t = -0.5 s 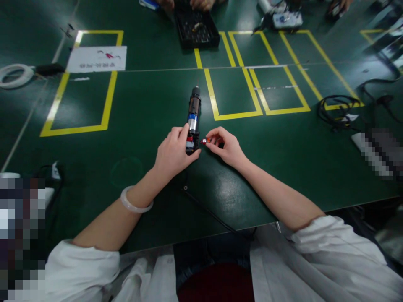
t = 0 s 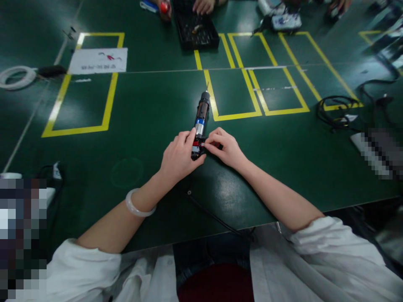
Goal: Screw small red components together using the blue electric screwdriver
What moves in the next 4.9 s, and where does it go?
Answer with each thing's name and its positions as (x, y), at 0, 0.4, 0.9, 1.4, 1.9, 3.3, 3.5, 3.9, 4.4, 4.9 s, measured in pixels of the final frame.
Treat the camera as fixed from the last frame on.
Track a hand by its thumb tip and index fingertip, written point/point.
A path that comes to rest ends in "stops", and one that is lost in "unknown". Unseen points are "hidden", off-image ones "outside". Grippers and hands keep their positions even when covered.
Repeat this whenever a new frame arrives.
black and blue electric screwdriver: (201, 122) (202, 123) (182, 115) (99, 103) (83, 101) stops
small red component: (203, 145) (203, 145) (181, 140) (101, 123) (90, 121) (79, 113) (133, 107) (198, 141) (201, 147) (202, 144)
left hand: (202, 155)/(196, 130) (207, 150)/(198, 126) (185, 142)/(177, 119) (121, 120)/(99, 113) (102, 122)/(82, 113) (91, 115)/(79, 111) (135, 112)/(134, 106) (199, 143)/(199, 139) (200, 142)/(200, 146) (204, 147)/(200, 144)
right hand: (205, 146)/(206, 148) (209, 139)/(210, 145) (210, 139)/(209, 141) (208, 141)/(208, 143) (208, 142)/(207, 143) (208, 141)/(207, 142) (208, 141)/(208, 142) (204, 149)/(204, 136) (202, 151)/(203, 144) (200, 149)/(202, 141)

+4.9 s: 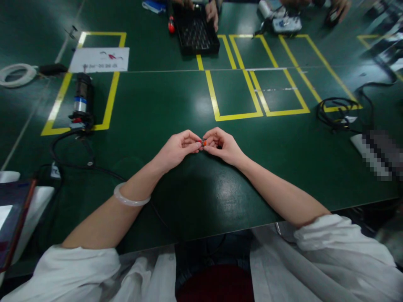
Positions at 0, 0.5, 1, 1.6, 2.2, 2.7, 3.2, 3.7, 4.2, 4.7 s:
black and blue electric screwdriver: (81, 101) (81, 101) (81, 101) (81, 101) (81, 101) (80, 100) (134, 109) (202, 121) (206, 125) (208, 123)
small red component: (203, 143) (208, 146) (209, 150) (210, 149) (209, 149) (209, 149) (209, 148) (211, 147) (208, 150) (207, 150)
left hand: (205, 146)/(201, 143) (210, 153)/(205, 145) (210, 155)/(206, 149) (209, 155)/(208, 149) (175, 126)/(174, 120) (100, 126)/(78, 117) unknown
right hand: (202, 149)/(204, 141) (209, 151)/(210, 146) (212, 154)/(210, 152) (212, 154)/(211, 150) (210, 153)/(210, 148) (211, 153)/(209, 146) (210, 151)/(210, 146) (212, 150)/(214, 148) (211, 153)/(210, 153) (213, 149)/(211, 150)

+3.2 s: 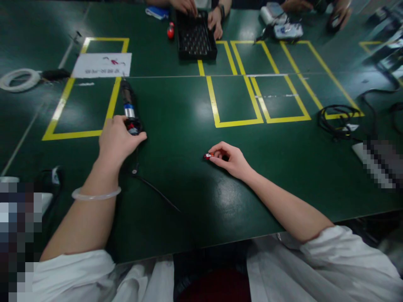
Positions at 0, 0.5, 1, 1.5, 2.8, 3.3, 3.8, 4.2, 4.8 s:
black and blue electric screwdriver: (134, 116) (202, 130) (206, 134) (208, 133) (99, 105) (102, 106) stops
small red component: (208, 156) (210, 155) (207, 157) (207, 157) (97, 123) (94, 110) (209, 159) stops

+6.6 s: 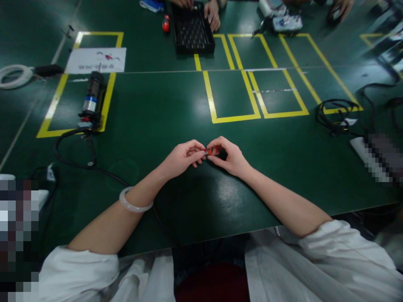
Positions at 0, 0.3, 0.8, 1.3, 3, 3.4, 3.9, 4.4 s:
black and blue electric screwdriver: (92, 100) (92, 100) (92, 100) (92, 100) (100, 100) (161, 107) (206, 129) (207, 129)
left hand: (207, 153)/(205, 153) (208, 157)/(205, 152) (208, 156)/(205, 150) (209, 158)/(206, 152) (127, 128)/(101, 111) (170, 139)/(158, 118) (201, 160)/(200, 137) (201, 161)/(200, 137)

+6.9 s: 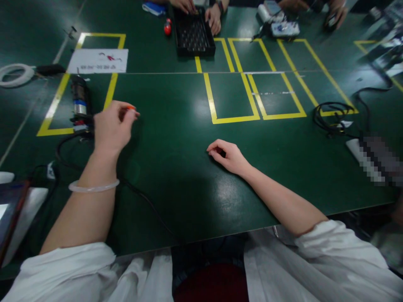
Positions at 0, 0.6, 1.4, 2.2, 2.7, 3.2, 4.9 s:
small red component: (132, 110) (206, 158) (208, 153) stops
left hand: (135, 113)/(135, 108) (203, 149)/(209, 144) (208, 157)/(205, 154) stops
right hand: (212, 153)/(208, 154) (205, 164)/(204, 160) (207, 154)/(208, 154) stops

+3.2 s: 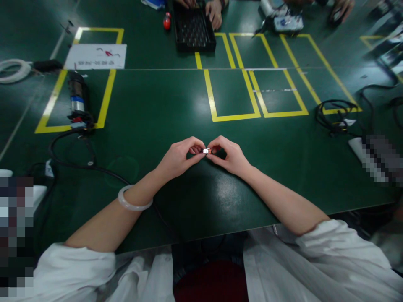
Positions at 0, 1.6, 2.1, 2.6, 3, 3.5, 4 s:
black and blue electric screwdriver: (77, 100) hidden (174, 110) (205, 128) (207, 127) (207, 126) (177, 114)
small red component: (206, 151) (205, 151) (206, 149) (206, 151) (204, 151) (205, 149) (176, 137)
right hand: (208, 156)/(208, 152) (208, 155)/(207, 150) (208, 152)/(208, 148) (207, 154)/(210, 153) (210, 153)/(207, 154) (212, 150)/(208, 149) (214, 149)/(210, 148)

